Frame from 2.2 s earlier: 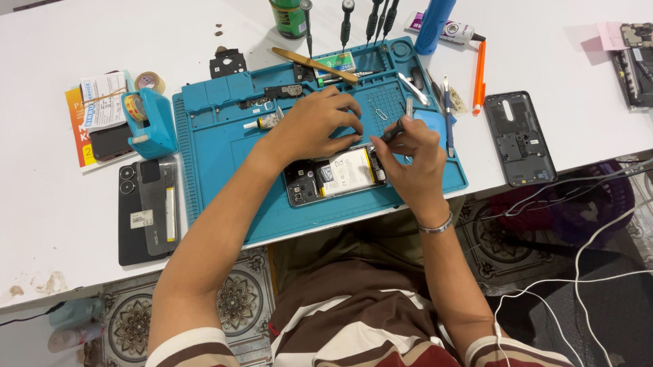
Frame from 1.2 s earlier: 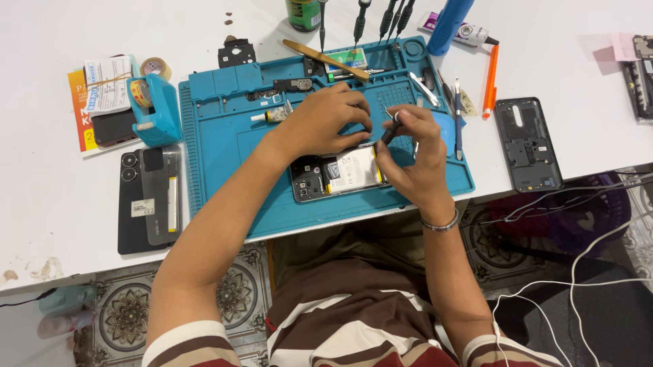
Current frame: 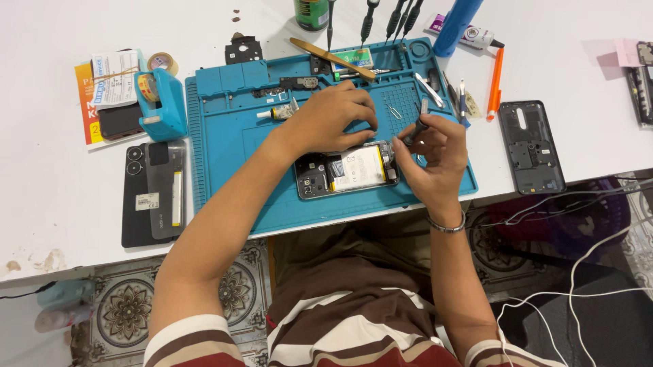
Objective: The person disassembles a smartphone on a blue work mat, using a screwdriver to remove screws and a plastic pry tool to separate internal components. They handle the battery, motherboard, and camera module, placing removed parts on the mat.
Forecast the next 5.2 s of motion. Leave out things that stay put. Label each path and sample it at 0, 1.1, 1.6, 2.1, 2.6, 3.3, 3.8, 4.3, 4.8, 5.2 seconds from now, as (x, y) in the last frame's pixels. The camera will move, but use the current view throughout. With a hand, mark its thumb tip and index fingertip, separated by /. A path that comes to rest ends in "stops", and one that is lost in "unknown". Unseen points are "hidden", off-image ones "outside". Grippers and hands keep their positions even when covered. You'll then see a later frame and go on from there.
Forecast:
black precision screwdriver with silver cap: (412, 134) (410, 140) (399, 148) (403, 146) (408, 141) (404, 145) (400, 149) (402, 144) (405, 149) (404, 150)
right hand: (396, 141)/(423, 116) (391, 142)/(418, 121) (383, 150)/(407, 129) (391, 147)/(415, 129) (395, 143)/(419, 124) (390, 145)/(414, 127) (384, 151)/(407, 131) (391, 146)/(412, 124) (388, 146)/(414, 126) (389, 152)/(413, 133)

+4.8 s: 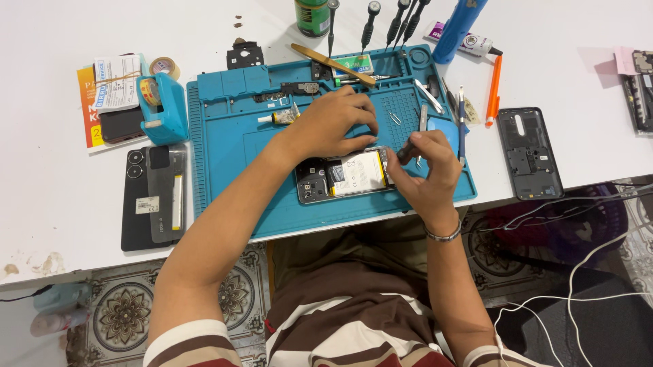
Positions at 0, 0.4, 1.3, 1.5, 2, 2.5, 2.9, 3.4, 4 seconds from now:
right hand: (387, 151)/(413, 132) (388, 157)/(412, 138) (387, 162)/(414, 147) (389, 161)/(415, 146) (393, 158)/(421, 141) (390, 156)/(421, 143) (386, 158)/(415, 147) (390, 157)/(415, 143) (386, 151)/(404, 129)

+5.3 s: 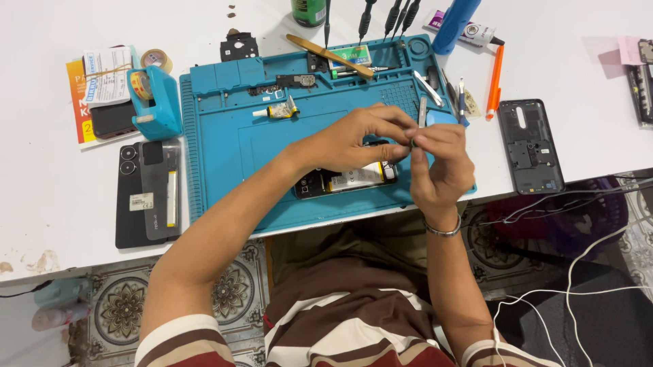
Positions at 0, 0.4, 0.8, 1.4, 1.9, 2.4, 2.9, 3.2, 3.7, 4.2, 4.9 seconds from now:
black precision screwdriver with silver cap: (409, 147) (409, 148) (403, 151) (403, 150) (407, 152) (411, 152) (411, 149) (412, 148) (422, 130) (431, 153) (430, 154)
left hand: (402, 158)/(415, 147) (402, 165)/(407, 152) (397, 180)/(393, 153) (401, 176)/(383, 153) (401, 174)/(394, 143) (401, 166)/(374, 143) (405, 169)/(381, 149) (387, 145)/(362, 129) (387, 153)/(382, 142) (379, 144)/(375, 134) (380, 141)/(374, 132)
right hand: (414, 142)/(417, 136) (405, 143)/(419, 130) (395, 151)/(417, 144) (397, 149)/(423, 149) (399, 149)/(425, 149) (399, 146)/(427, 148) (403, 147)/(427, 142) (414, 134)/(439, 130) (444, 115)/(465, 117) (451, 140)/(471, 150) (450, 138)/(469, 148)

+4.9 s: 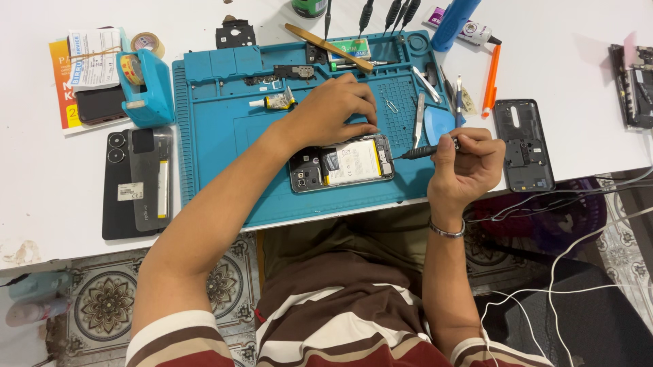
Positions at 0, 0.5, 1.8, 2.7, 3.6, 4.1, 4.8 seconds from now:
black precision screwdriver with silver cap: (425, 151) (426, 150) (423, 150) (405, 142) (409, 146) stops
left hand: (375, 137)/(369, 128) (383, 135)/(383, 130) (387, 140)/(385, 135) (399, 160)/(418, 144) (406, 164)/(405, 153) (402, 172)/(398, 155) (404, 176)/(398, 143)
right hand: (446, 136)/(464, 146) (449, 134)/(464, 144) (447, 135)/(455, 141) (398, 138)/(407, 142) (397, 145)/(414, 132) (388, 150)/(422, 147) (395, 144)/(423, 143)

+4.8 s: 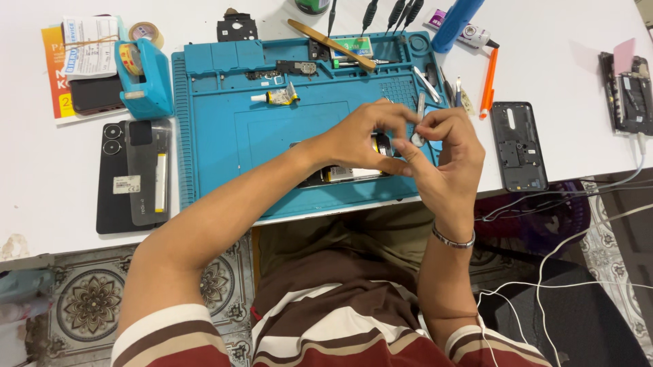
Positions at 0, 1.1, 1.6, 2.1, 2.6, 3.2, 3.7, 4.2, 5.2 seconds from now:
black precision screwdriver with silver cap: (410, 144) (422, 143) (423, 145) (428, 138) (441, 142) (422, 160) (409, 166) stops
left hand: (403, 174)/(397, 142) (408, 167)/(407, 134) (392, 118)/(383, 112) (390, 135)/(386, 124) (377, 131)/(374, 122) (363, 115)/(363, 117) (368, 117)/(367, 117) (366, 116)/(367, 118) (379, 124)/(379, 118)
right hand: (395, 142)/(423, 142) (422, 129)/(446, 133) (438, 127)/(455, 129) (448, 123)/(463, 125) (459, 125)/(471, 136) (404, 164)/(442, 144) (390, 167)/(431, 154) (388, 167)/(423, 158) (390, 158)/(422, 156)

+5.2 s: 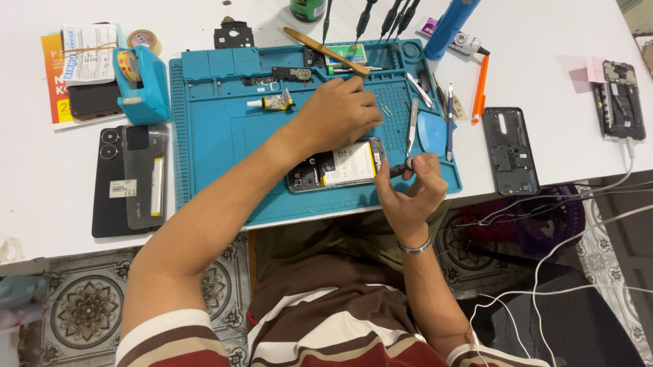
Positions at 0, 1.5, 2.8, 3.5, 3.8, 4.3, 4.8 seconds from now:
black precision screwdriver with silver cap: (399, 169) (401, 174) (395, 180) (374, 175) (382, 174) (395, 171) (425, 161)
left hand: (374, 129)/(374, 123) (372, 128)/(371, 121) (365, 133)/(363, 125) (350, 130)/(350, 124) (370, 153)/(373, 144) (384, 174)/(381, 159) (394, 151)/(381, 135)
right hand: (384, 162)/(416, 160) (391, 165)/(421, 170) (382, 166)/(412, 166) (359, 163)/(397, 161) (353, 179)/(397, 168) (400, 160)/(417, 173) (455, 143)/(467, 156)

